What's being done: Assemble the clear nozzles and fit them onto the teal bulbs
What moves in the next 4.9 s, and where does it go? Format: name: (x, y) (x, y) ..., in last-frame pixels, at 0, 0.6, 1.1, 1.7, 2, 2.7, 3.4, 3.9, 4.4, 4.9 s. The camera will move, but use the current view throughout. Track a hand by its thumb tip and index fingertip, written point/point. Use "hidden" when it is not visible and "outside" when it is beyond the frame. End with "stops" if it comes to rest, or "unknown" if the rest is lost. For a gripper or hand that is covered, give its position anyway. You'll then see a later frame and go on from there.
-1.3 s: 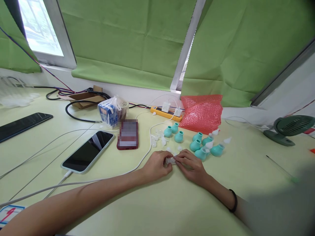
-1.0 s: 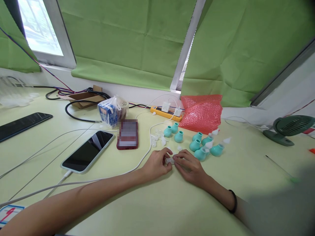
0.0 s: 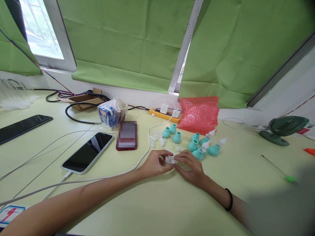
teal bulb: (177, 138) (177, 138) (177, 137) (167, 168) (173, 164) (178, 165) (181, 165) (181, 165) (180, 173) (184, 166)
clear nozzle base: (170, 160) (170, 161) (164, 157) (160, 146) (162, 147) (171, 158) (173, 160) (173, 154) (171, 169) (176, 160)
translucent white nozzle tip: hidden hidden hidden hidden hidden hidden hidden hidden (158, 146) (172, 155)
left hand: (173, 165)/(175, 157) (176, 166)/(176, 162) (171, 159)/(168, 155) (163, 147)/(162, 142) (168, 150)/(162, 151) (170, 149)/(169, 162) (172, 152)/(172, 164) (167, 144)/(170, 153) (160, 151)/(162, 151) (170, 156)/(169, 154)
right hand: (176, 164)/(174, 161) (177, 164)/(174, 162) (174, 138)/(175, 126) (168, 170)/(167, 162) (170, 168)/(168, 157) (175, 165)/(174, 159) (171, 169)/(172, 167) (175, 160)/(173, 162) (171, 176)/(171, 172) (175, 165)/(177, 164)

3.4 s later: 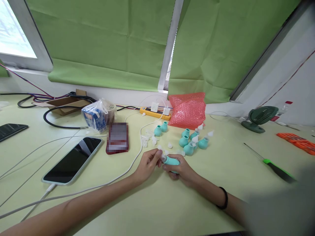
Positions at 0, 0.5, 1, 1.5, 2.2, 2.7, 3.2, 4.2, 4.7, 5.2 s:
teal bulb: (172, 162) (172, 162) (172, 170) (175, 163) (175, 165) (174, 166) (173, 167) (173, 164) (172, 168) (172, 168)
clear nozzle base: (164, 159) (163, 153) (163, 168) (167, 158) (169, 157) (168, 158) (167, 160) (166, 157) stops
translucent white nozzle tip: hidden hidden (150, 146) (163, 154) (168, 152) (166, 154) (164, 156) (163, 153) stops
left hand: (162, 151)/(163, 162) (156, 143)/(161, 152) (151, 150)/(154, 150) (161, 155)/(160, 153) (152, 152)/(156, 149) (156, 155)/(162, 148) (154, 153)/(157, 154) (163, 149)/(160, 150) stops
right hand: (162, 167)/(163, 165) (165, 159)/(164, 160) (163, 174)/(163, 170) (166, 163)/(168, 162) (168, 161)/(169, 162) (166, 164)/(168, 163) (165, 166)/(167, 164) (165, 162)/(166, 165) (164, 162)/(166, 166) (165, 160)/(166, 166)

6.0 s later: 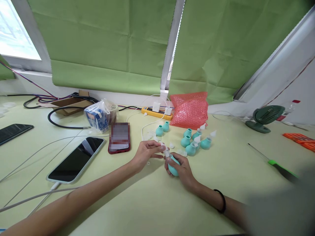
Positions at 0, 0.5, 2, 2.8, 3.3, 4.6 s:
teal bulb: (173, 167) (173, 131) (171, 137) stops
clear nozzle base: (167, 154) (172, 119) (174, 130) stops
translucent white nozzle tip: (166, 149) (171, 112) (175, 126) stops
clear nozzle base: hidden hidden (169, 153) (164, 158) (161, 163) (164, 160)
left hand: (165, 148)/(165, 149) (174, 117)/(172, 113) (154, 151)/(154, 145) (157, 152)/(161, 149) (159, 155)/(161, 155) (161, 161)/(164, 161)
right hand: (168, 157)/(168, 162) (172, 156)/(171, 149) (170, 156)/(167, 153) (167, 161)/(165, 157) (165, 167)/(163, 164) (165, 162)/(162, 158)

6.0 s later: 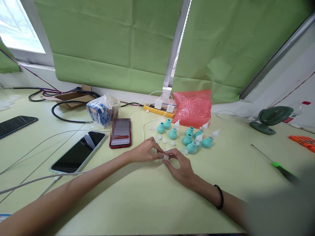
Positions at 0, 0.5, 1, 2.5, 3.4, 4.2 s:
teal bulb: (161, 128) (161, 128) (162, 128) (150, 170) (147, 163) (145, 164)
clear nozzle base: (166, 157) (168, 157) (176, 147) (161, 167) (157, 160) (156, 160)
translucent white nozzle tip: (185, 151) (185, 151) (185, 151) (185, 151) hidden (175, 155)
left hand: (163, 156)/(167, 156) (167, 158)/(167, 155) (165, 125)/(161, 120) (158, 173)/(155, 171) (156, 165)/(156, 161) (156, 164)/(157, 161)
right hand: (166, 161)/(165, 155) (168, 161)/(169, 155) (176, 150)/(173, 140) (163, 168)/(158, 169) (175, 150)/(173, 145) (174, 156)/(173, 155)

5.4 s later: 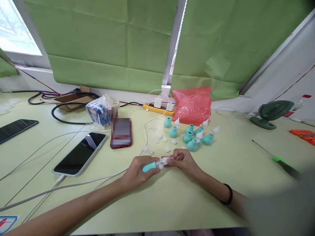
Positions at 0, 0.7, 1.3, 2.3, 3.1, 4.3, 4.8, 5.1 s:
teal bulb: (149, 167) (149, 167) (183, 121) (180, 127) stops
clear nozzle base: (159, 164) (159, 163) (193, 114) (183, 121) stops
translucent white nozzle tip: (166, 161) (165, 161) (197, 110) (184, 117) stops
left hand: (160, 169)/(162, 165) (160, 169)/(163, 164) (152, 157)/(156, 153) (150, 160)/(155, 162) (154, 157)/(153, 153) stops
right hand: (168, 162)/(175, 162) (168, 161)/(174, 162) (197, 108)/(202, 109) (160, 144)/(156, 137) (159, 161)/(158, 155) (158, 158)/(156, 157) (157, 159)/(154, 158) (158, 160)/(154, 159)

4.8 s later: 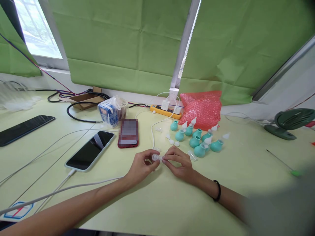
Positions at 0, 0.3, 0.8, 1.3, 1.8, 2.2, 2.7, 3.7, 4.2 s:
left hand: (160, 161)/(160, 156) (161, 161)/(161, 156) (162, 162)/(160, 157) (163, 163)/(162, 158) (160, 155)/(161, 158) (162, 157)/(158, 161) (161, 156)/(158, 158) (165, 161)/(162, 162) (166, 169)/(164, 164)
right hand: (164, 161)/(162, 160) (165, 163)/(161, 161) (166, 162)/(162, 155) (164, 164)/(160, 157) (163, 164)/(160, 157) (162, 167)/(159, 160) (162, 166)/(159, 160) (179, 147)/(178, 142) (197, 140)/(199, 139)

